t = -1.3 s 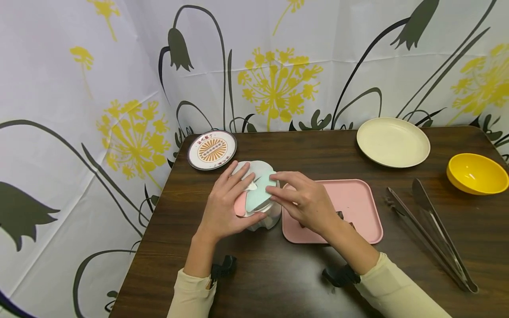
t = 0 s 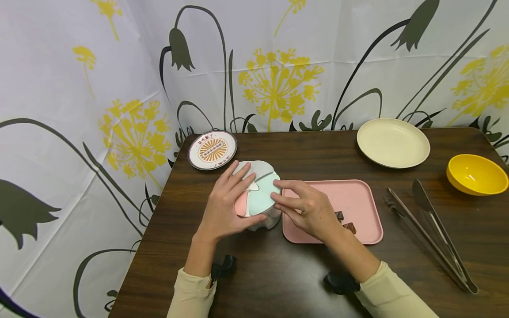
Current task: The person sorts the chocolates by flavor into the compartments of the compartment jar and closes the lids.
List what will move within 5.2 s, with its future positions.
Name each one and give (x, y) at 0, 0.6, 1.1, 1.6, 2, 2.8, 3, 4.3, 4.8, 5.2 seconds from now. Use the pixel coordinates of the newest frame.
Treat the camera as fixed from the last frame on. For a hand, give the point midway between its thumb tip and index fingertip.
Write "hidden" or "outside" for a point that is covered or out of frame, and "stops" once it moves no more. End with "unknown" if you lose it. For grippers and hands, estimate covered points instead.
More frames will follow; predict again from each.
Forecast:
right hand: (263, 201) (263, 202) (261, 206) (261, 203) (262, 198) (259, 204) (261, 203) (264, 193) (281, 192) (353, 185)

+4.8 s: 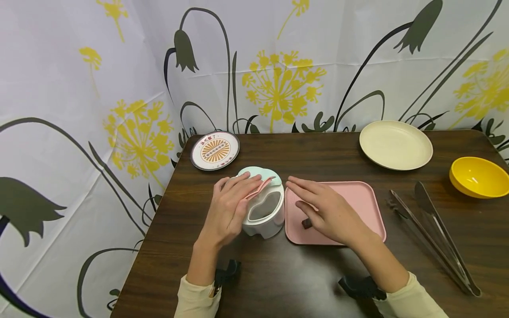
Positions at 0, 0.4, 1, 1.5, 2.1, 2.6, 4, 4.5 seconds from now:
metal tongs: (436, 238) (436, 238) (435, 234) (438, 232) (411, 225) (387, 225) stops
dark striped chocolate: (340, 217) (340, 217) (340, 217) (340, 217) (340, 217) (340, 217) (338, 214) (342, 205)
right hand: (283, 193) (355, 187) (417, 219) (421, 221) (387, 218) (364, 220) (372, 222) (374, 221)

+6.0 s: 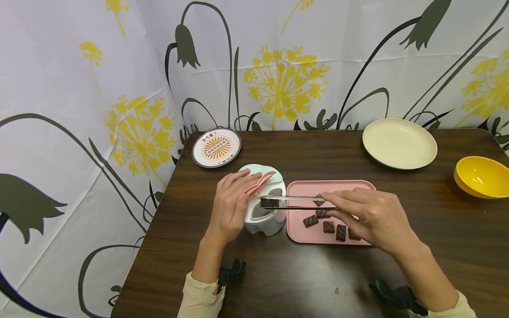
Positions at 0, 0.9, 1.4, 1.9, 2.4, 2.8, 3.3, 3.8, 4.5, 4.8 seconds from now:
metal tongs: (325, 203) (335, 204) (371, 220) (390, 231) (389, 231) (389, 230) (384, 219) (345, 214) (323, 216) (322, 216)
dark striped chocolate: (341, 232) (341, 232) (341, 232) (341, 232) (341, 227) (341, 223) (330, 206) (290, 203) (271, 200) hidden
right hand: (316, 204) (326, 204) (357, 220) (373, 230) (373, 230) (373, 228) (369, 217) (334, 214) (307, 216) (309, 214)

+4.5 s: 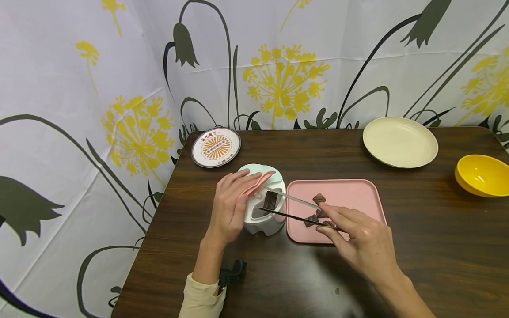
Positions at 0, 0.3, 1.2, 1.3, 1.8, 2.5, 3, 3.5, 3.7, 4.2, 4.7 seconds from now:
metal tongs: (323, 216) (323, 216) (363, 212) (366, 214) (371, 222) (370, 222) (371, 221) (376, 214) (374, 210) (346, 212) (330, 210)
dark striped chocolate: (321, 213) (321, 213) (321, 213) (321, 213) (321, 213) (323, 210) (325, 206) (324, 194) (318, 190) (285, 200) (273, 203)
right hand: (307, 216) (309, 214) (348, 212) (350, 214) (356, 220) (355, 221) (356, 220) (362, 214) (359, 210) (334, 211) (320, 209)

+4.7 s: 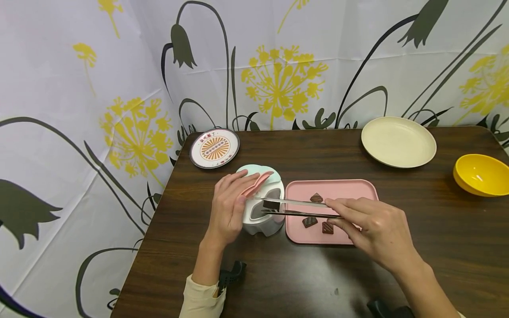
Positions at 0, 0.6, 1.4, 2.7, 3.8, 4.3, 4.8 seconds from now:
metal tongs: (328, 211) (323, 210) (355, 214) (353, 225) (349, 210) (325, 211) (321, 212)
dark striped chocolate: (309, 222) (309, 222) (309, 222) (312, 215) (296, 192) (271, 205) (268, 209)
right hand: (318, 210) (313, 209) (338, 213) (336, 224) (336, 209) (312, 210) (307, 210)

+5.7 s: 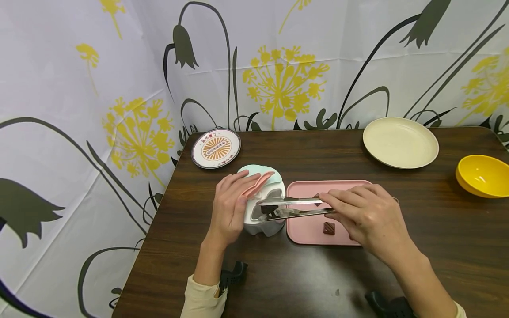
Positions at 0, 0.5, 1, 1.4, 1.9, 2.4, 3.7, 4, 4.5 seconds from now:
metal tongs: (325, 206) (330, 202) (376, 205) (409, 222) (436, 230) stops
right hand: (314, 202) (321, 201) (355, 202) (389, 215) (424, 223) (424, 224) (423, 217) (393, 204) (304, 200)

